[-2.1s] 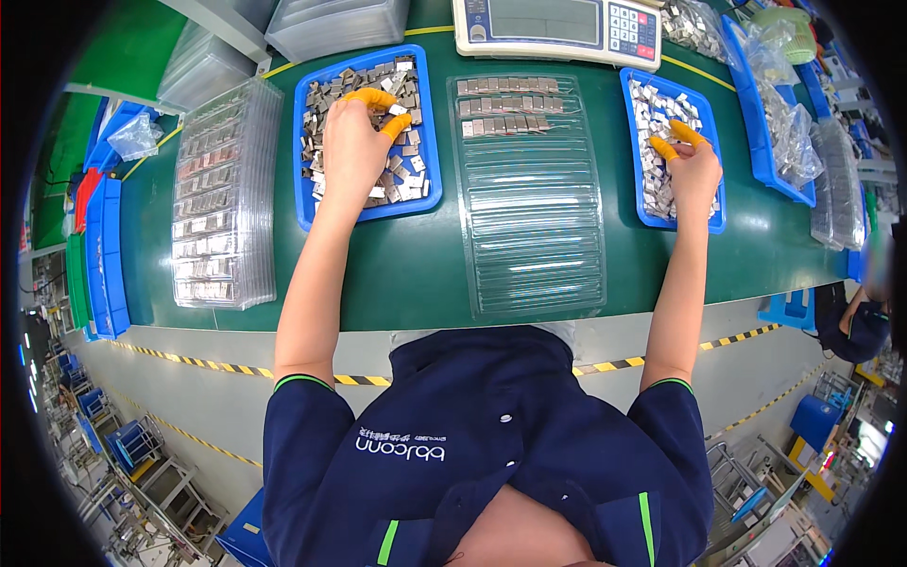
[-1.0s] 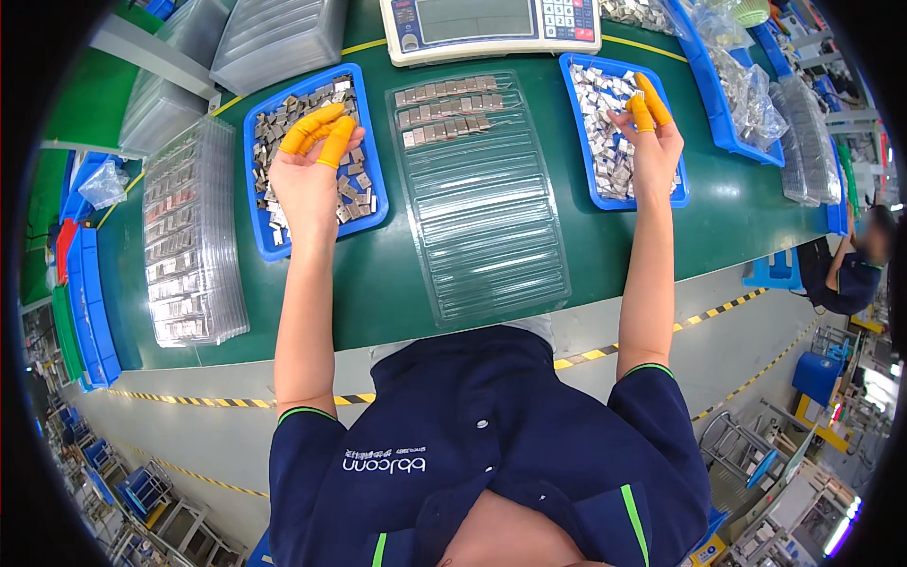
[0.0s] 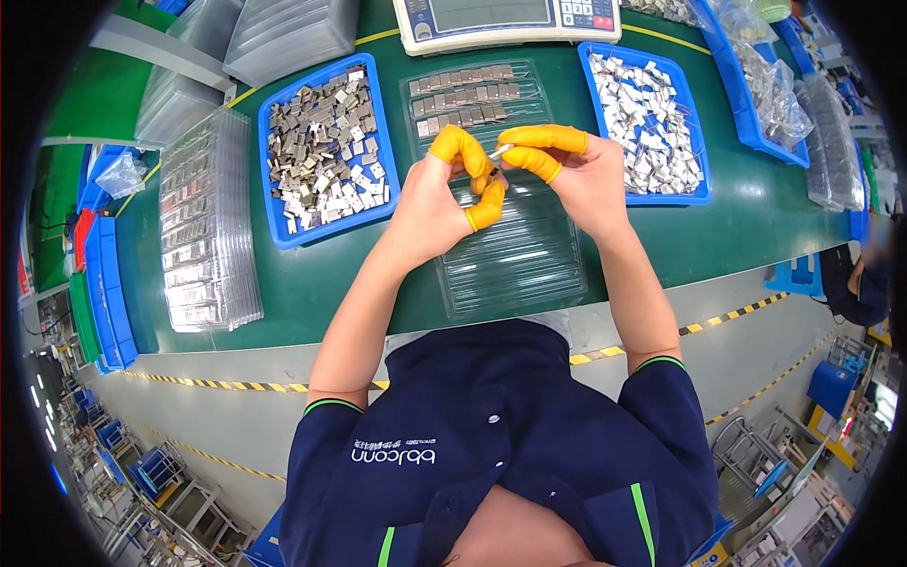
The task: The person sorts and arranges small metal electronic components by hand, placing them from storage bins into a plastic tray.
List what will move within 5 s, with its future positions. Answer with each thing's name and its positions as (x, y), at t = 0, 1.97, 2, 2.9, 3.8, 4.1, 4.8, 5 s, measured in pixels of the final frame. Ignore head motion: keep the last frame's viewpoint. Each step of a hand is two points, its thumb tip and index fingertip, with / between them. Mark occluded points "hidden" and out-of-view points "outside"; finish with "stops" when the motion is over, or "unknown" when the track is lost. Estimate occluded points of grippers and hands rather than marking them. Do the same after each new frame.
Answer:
small metal shell: (492, 172) (533, 107) (534, 104) hidden (507, 111) (501, 122) (483, 152) (491, 144)
left hand: (501, 193)/(476, 168) (469, 153)/(476, 132) (463, 149)/(469, 128) (505, 158)/(500, 113) (466, 130)/(467, 88) (485, 143)/(494, 104) (479, 129)/(487, 140) (491, 160)/(484, 154)
right hand: (518, 155)/(508, 135) (536, 124)/(537, 110) (545, 111)/(547, 98) (538, 120)/(522, 108) (561, 120)/(565, 98) (530, 123)/(532, 103) (521, 155)/(520, 134) (509, 172)/(512, 150)

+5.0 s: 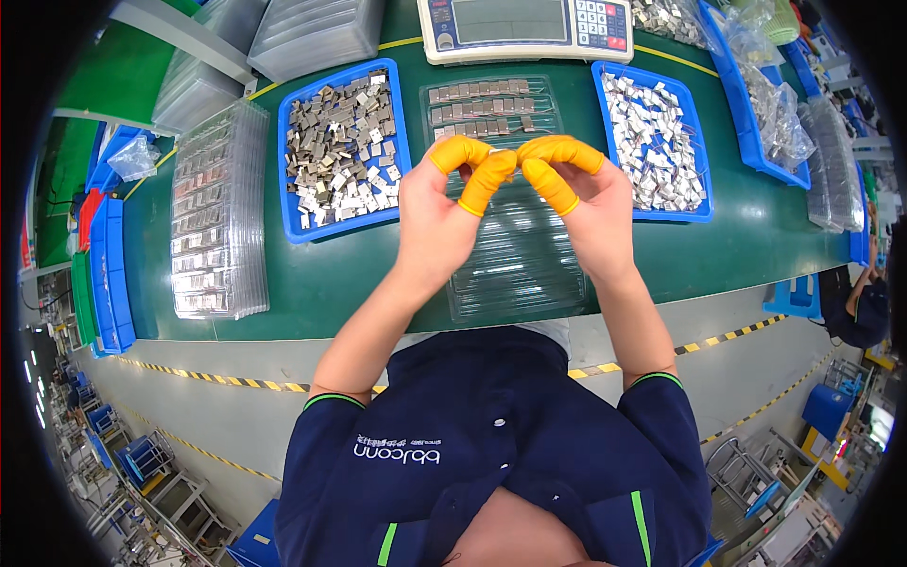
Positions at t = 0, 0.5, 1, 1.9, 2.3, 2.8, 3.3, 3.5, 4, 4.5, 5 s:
small metal shell: (507, 153) (497, 181) (506, 176) (480, 194) (496, 167) hidden hidden hidden hidden (512, 125) (512, 125)
left hand: (506, 169)/(500, 163) (495, 176)/(488, 171) (515, 193)/(506, 184) (474, 185)/(477, 185) (487, 170)/(492, 167) (518, 164)/(515, 123) (523, 173)/(517, 128) (522, 173)/(517, 128) (521, 174)/(517, 123) (348, 165)/(337, 147) (365, 141)/(353, 132)
right hand: (523, 180)/(527, 160) (554, 161)/(537, 156) (531, 185)/(515, 178) (540, 143)/(540, 129) (528, 175)/(522, 154) (560, 131)/(548, 112) (556, 134)/(541, 122) (557, 133)/(547, 116) (547, 141)/(540, 123) (630, 144)/(636, 123) (652, 157)/(655, 141)

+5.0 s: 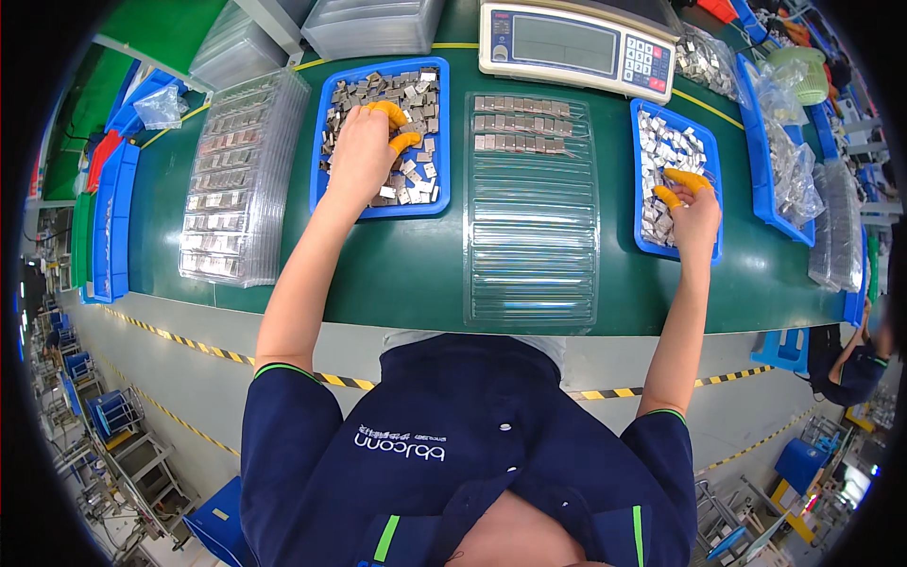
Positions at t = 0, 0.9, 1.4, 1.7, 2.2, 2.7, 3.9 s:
small metal shell: hidden (541, 197) (533, 194) (532, 192) (537, 190) (544, 195) (550, 235)
white component with wire leads: hidden hidden hidden hidden (681, 174) (559, 198) (559, 249)
left hand: (404, 133)/(393, 123) (540, 212)/(539, 189) (529, 208)/(527, 184) (526, 206)/(524, 183) (528, 200)/(527, 178) (534, 207)/(535, 183) (537, 242)/(543, 218)
right hand: (671, 196)/(677, 182) (704, 187)/(707, 179) (701, 179)/(712, 169) (691, 170)/(699, 168) (679, 178)/(694, 163) (571, 212)/(576, 191) (564, 255)/(566, 226)

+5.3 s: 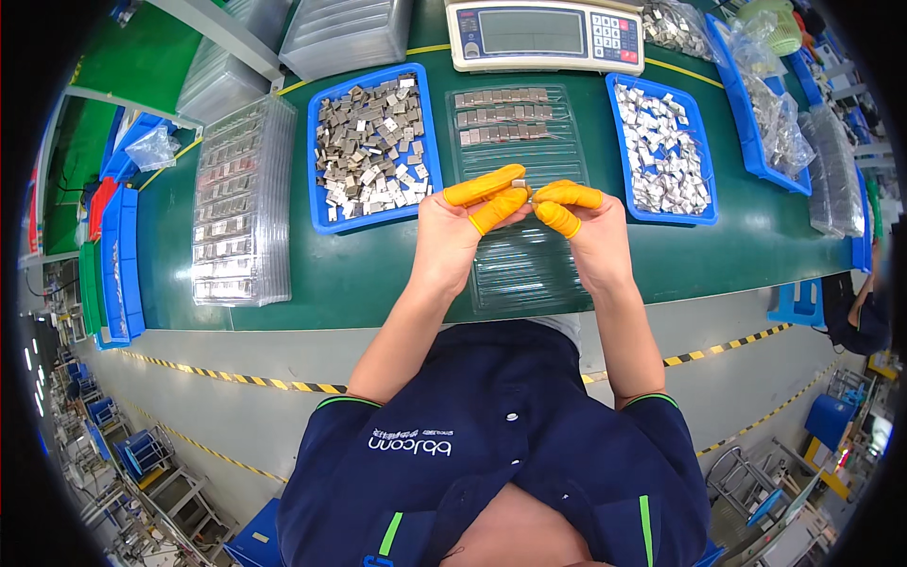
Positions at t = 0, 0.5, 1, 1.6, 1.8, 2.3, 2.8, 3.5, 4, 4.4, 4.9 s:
small metal shell: (520, 184) (558, 196) (549, 105) hidden hidden hidden hidden hidden hidden hidden hidden
small metal shell: hidden hidden hidden hidden hidden hidden hidden hidden (503, 178) (492, 197) (476, 195)
white component with wire leads: hidden hidden hidden hidden hidden hidden hidden (678, 149) (562, 168) (502, 195) (492, 196)
left hand: (515, 195)/(515, 173) (548, 200)/(552, 184) (538, 112)/(538, 100) (533, 167)/(545, 136) (540, 171)/(546, 139) (550, 170)/(550, 135) (378, 150)/(362, 137) (360, 136)/(355, 131) (494, 191)/(493, 167) (478, 207)/(483, 187) (466, 203)/(464, 181)
right hand: (538, 214)/(538, 193) (561, 219)/(559, 205) (575, 128)/(571, 110) (577, 142)/(571, 128) (574, 142)/(570, 129) (670, 156)/(678, 147) (671, 163)/(671, 148) (693, 153)/(689, 139) (575, 163)/(569, 147) (515, 206)/(508, 182) (506, 197)/(505, 182)

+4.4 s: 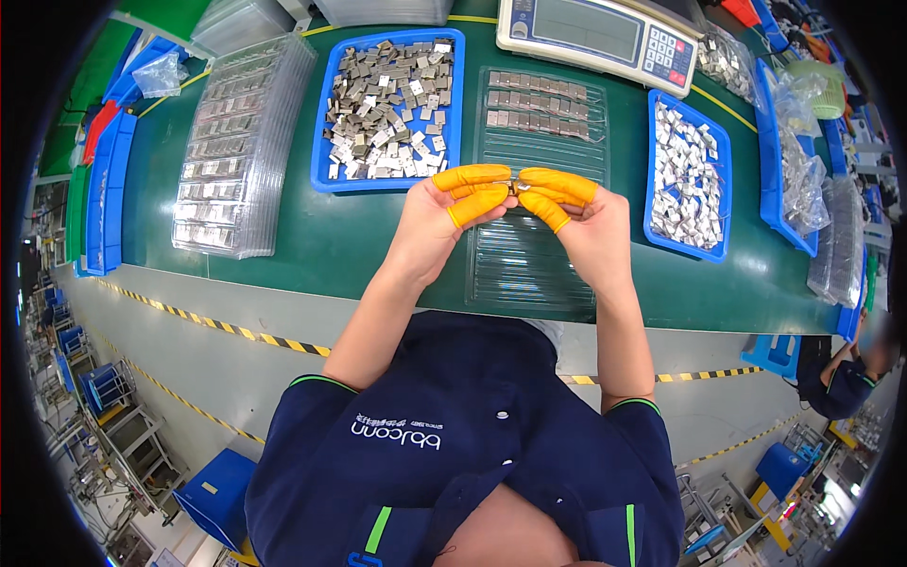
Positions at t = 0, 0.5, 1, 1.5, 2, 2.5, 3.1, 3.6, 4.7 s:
small metal shell: (510, 186) (494, 180) (492, 184) (501, 186) (499, 213) (516, 174) (509, 191) (486, 178) (488, 137)
white component with wire leads: (522, 186) (511, 185) (504, 187) (512, 186) (505, 218) hidden hidden hidden hidden
left hand: (494, 193)/(502, 174) (482, 186)/(484, 163) (475, 193)/(478, 173) (487, 196)/(489, 175) (483, 215)/(485, 196) (497, 187)/(501, 169) (492, 191)/(494, 179) (478, 192)/(480, 184) (433, 147)/(432, 128)
right hand: (532, 201)/(530, 174) (526, 189)/(528, 174) (512, 195)/(505, 169) (520, 192)/(517, 169) (510, 220)/(506, 199) (532, 187)/(536, 171) (539, 193)/(538, 176) (515, 195)/(515, 184) (525, 159)/(524, 141)

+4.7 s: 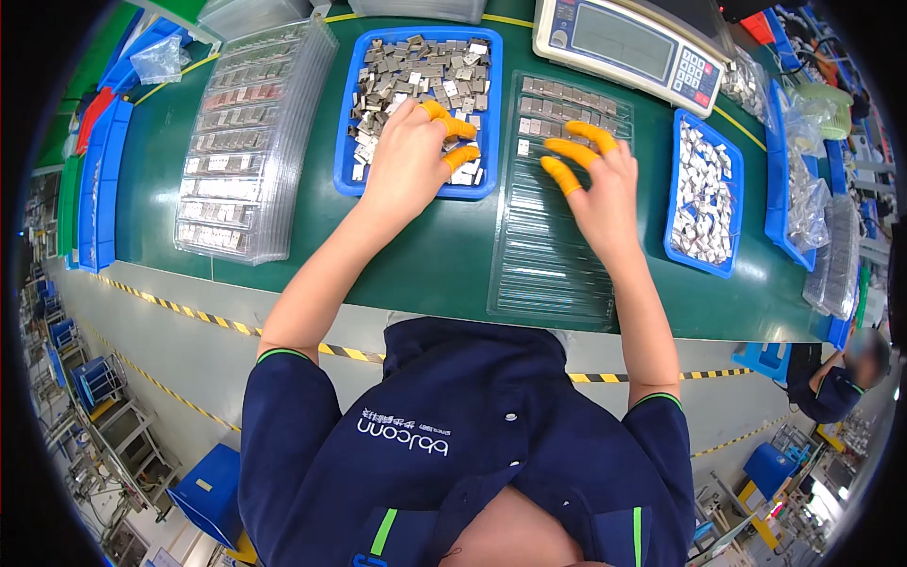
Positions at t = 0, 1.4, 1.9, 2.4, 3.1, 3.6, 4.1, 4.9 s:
small metal shell: hidden (542, 185) (575, 200) (546, 203) (538, 217) (539, 257) (548, 170) (534, 149)
white component with wire leads: hidden (734, 221) (648, 196) (571, 207) (548, 227) (548, 259) hidden hidden
left hand: (464, 152)/(464, 132) (529, 194)/(531, 168) (558, 205)/(562, 187) (532, 212)/(532, 189) (518, 229)/(525, 206) (523, 257)/(534, 235) (504, 208)/(512, 185) (465, 173)/(469, 149)
right hand: (556, 170)/(556, 152) (728, 209)/(734, 205) (656, 204)/(660, 183) (577, 215)/(581, 197) (558, 241)/(555, 222) (549, 264)/(548, 238) (561, 185)/(564, 171) (684, 192)/(692, 178)

